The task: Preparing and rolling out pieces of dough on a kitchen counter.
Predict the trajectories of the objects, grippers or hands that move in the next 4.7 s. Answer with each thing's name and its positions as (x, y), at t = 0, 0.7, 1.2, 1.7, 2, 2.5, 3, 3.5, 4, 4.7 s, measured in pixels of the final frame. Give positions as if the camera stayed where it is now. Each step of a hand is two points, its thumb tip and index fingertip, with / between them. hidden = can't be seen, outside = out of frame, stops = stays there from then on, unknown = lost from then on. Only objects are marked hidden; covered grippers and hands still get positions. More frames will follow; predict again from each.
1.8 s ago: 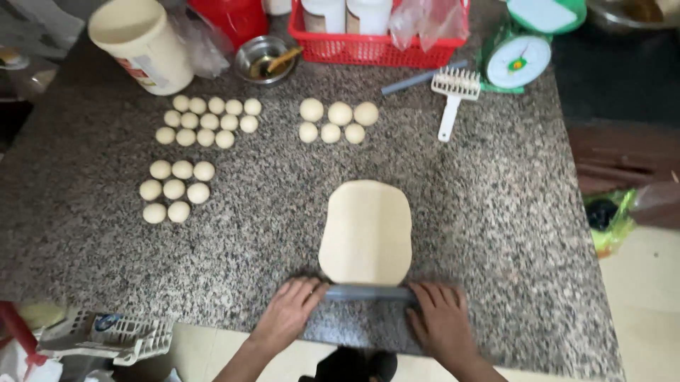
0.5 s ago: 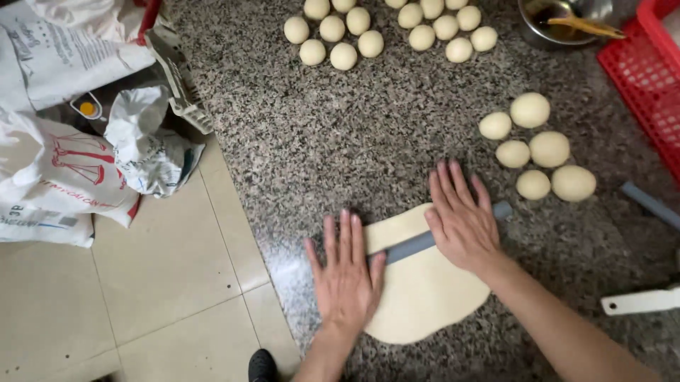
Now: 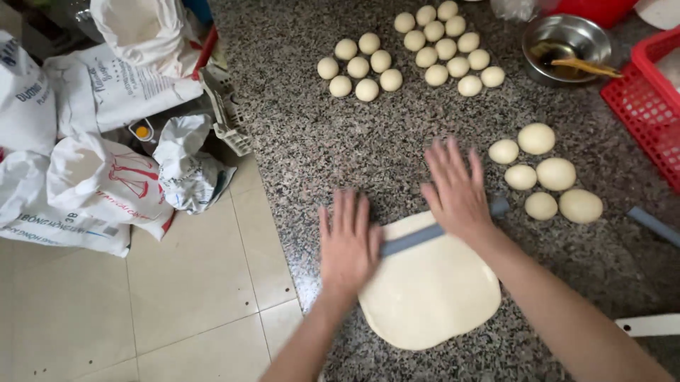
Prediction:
grey pipe rolling pin: (419, 237) (440, 280) (454, 349) (420, 285) (442, 288) (453, 342) (424, 269) (405, 194) (424, 267) (450, 319)
large piece of dough: (427, 281) (427, 274) (418, 289) (423, 278) (431, 276) (419, 287) (421, 283) (419, 268) (416, 278) (415, 281)
left hand: (381, 228)/(366, 198) (403, 266)/(379, 233) outside/(420, 346) (397, 301)/(381, 293) (399, 274)/(380, 239) outside/(403, 341) (376, 308)/(376, 271) (347, 164)/(329, 134) (396, 294)/(390, 276) (421, 334)/(392, 296)
right hand: (422, 187)/(426, 155) (439, 227)/(449, 193) (490, 331)/(496, 292) (472, 258)/(476, 254) (445, 232)/(452, 199) (486, 328)/(486, 290) (471, 263)/(473, 234) (399, 133)/(415, 98) (452, 254)/(456, 246) (469, 295)/(475, 259)

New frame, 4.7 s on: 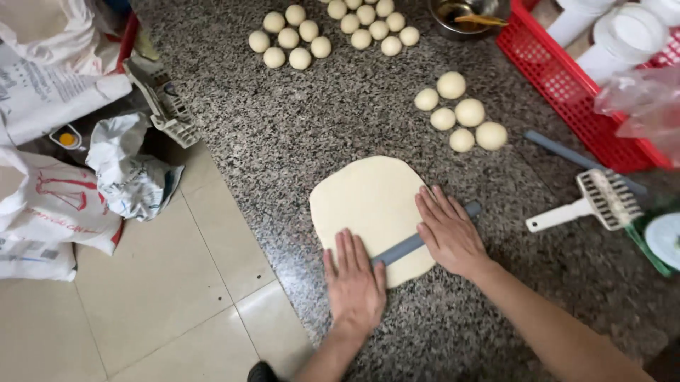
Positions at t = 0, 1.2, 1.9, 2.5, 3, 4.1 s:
grey pipe rolling pin: (408, 245) (388, 252) (336, 268) (372, 257) (442, 224) (392, 243)
large piece of dough: (374, 220) (375, 249) (374, 245) (377, 253) stops
left hand: (384, 260)/(354, 234) (409, 198)/(419, 186) (319, 229)/(342, 208) (336, 212)/(364, 201) (465, 157)/(488, 137) (363, 210)/(378, 201)
right hand: (421, 225)/(423, 195) (447, 268)/(465, 273) (359, 309)/(393, 302) (386, 312)/(414, 309) (503, 231)/(550, 235) (406, 284)/(426, 287)

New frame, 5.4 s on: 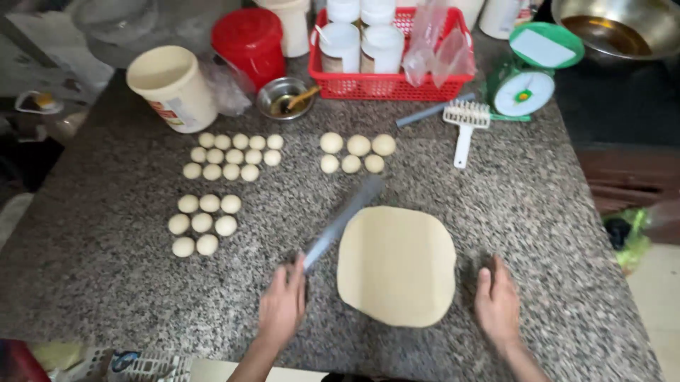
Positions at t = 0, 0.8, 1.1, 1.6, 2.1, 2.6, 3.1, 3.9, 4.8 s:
grey pipe rolling pin: (336, 228) (309, 132) (298, 140) stops
left hand: (301, 280)/(301, 253) (309, 171)/(298, 146) (374, 208)/(378, 192) (397, 221)/(389, 213) (393, 232)/(396, 223) (388, 203)/(389, 197) (392, 226)/(398, 203) (389, 241)/(396, 219) (393, 260)/(393, 237)
right hand: (483, 275)/(495, 259) (459, 249)/(485, 239) (418, 220)/(430, 197) (412, 222)/(418, 216) (410, 234)/(418, 231) (419, 208)/(418, 195) (392, 229)/(397, 207) (390, 243)/(396, 224) (394, 260)/(402, 238)

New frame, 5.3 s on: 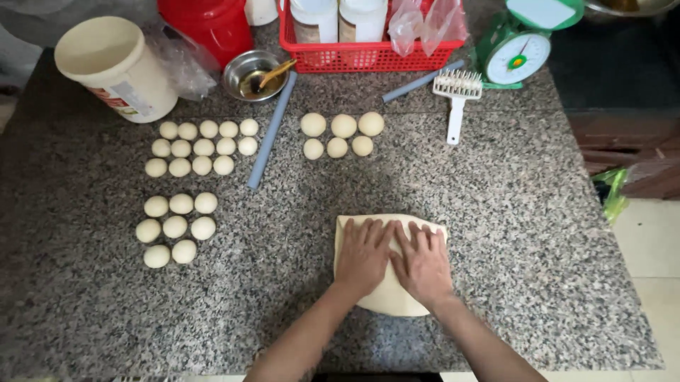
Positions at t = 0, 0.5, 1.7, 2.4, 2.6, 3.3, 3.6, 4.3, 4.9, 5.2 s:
large piece of dough: (390, 263) (389, 265) (391, 262) (388, 267) (386, 258) (388, 268) (387, 273) (386, 279) (387, 288) (388, 285)
left hand: (387, 249)/(392, 223) (386, 261)/(388, 236) (390, 269)/(390, 240) (381, 268)/(380, 242) (384, 282)/(383, 252) (383, 283)/(385, 256) (386, 309)/(384, 279) (387, 317)/(386, 285) (385, 320)/(388, 292) (391, 329)/(390, 298)
right hand: (390, 253)/(396, 224) (392, 258)/(393, 237) (391, 273)/(392, 240) (390, 273)/(392, 244) (387, 285)/(388, 254) (389, 294)/(391, 260) (387, 313)/(385, 281) (392, 325)/(389, 285) (397, 326)/(393, 293) (395, 339)/(392, 302)

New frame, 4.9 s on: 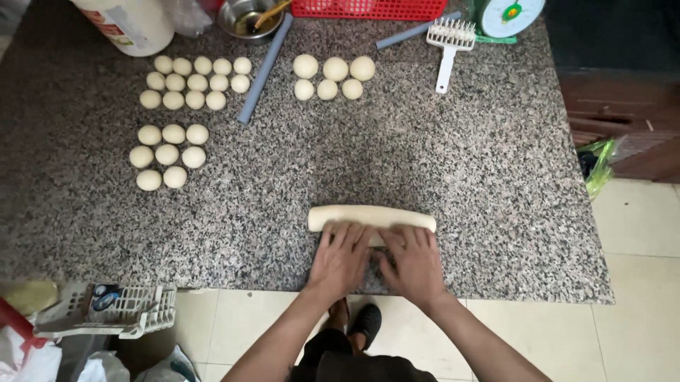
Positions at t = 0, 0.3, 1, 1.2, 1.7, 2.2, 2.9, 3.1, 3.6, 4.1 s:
large piece of dough: (372, 220) (373, 218) (371, 229) (372, 227) (371, 246) (374, 247) (381, 170) (380, 176) (383, 155) (374, 199)
left hand: (368, 249)/(372, 224) (373, 258)/(374, 229) (368, 262)/(365, 234) (369, 269)/(370, 236) (368, 288)/(366, 266) (354, 261)/(355, 222) (383, 139)/(374, 129) (383, 163)/(376, 149) (379, 127)/(364, 100) (359, 213)/(351, 180)
right hand: (379, 255)/(377, 225) (376, 267)/(375, 233) (381, 260)/(383, 232) (376, 269)/(381, 235) (374, 293)/(375, 258) (390, 262)/(393, 224) (394, 147)/(400, 129) (383, 166)/(383, 149) (393, 125)/(404, 103) (387, 226)/(388, 194)

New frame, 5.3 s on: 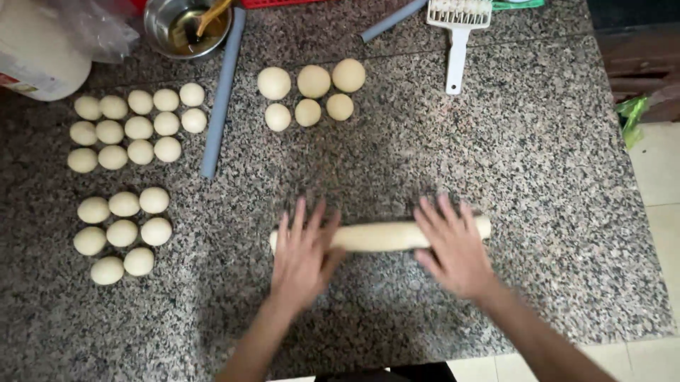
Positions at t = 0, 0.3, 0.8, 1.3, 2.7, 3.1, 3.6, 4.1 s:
large piece of dough: (380, 236) (379, 280) (370, 235) (358, 212) (366, 253) (364, 238) (379, 203) (362, 274)
left hand: (346, 248)/(334, 208) (407, 331)/(385, 292) (387, 233)/(377, 196) (361, 179)/(339, 145) (323, 254)/(297, 210) (316, 246)/(286, 201) (311, 165)/(280, 128) (327, 345)/(305, 299)
right hand: (419, 249)/(419, 209) (418, 327)/(418, 286) (398, 238)/(395, 194) (396, 174)/(410, 137) (396, 250)/(393, 213) (411, 229)/(421, 185) (454, 147)/(475, 114) (368, 328)/(367, 289)

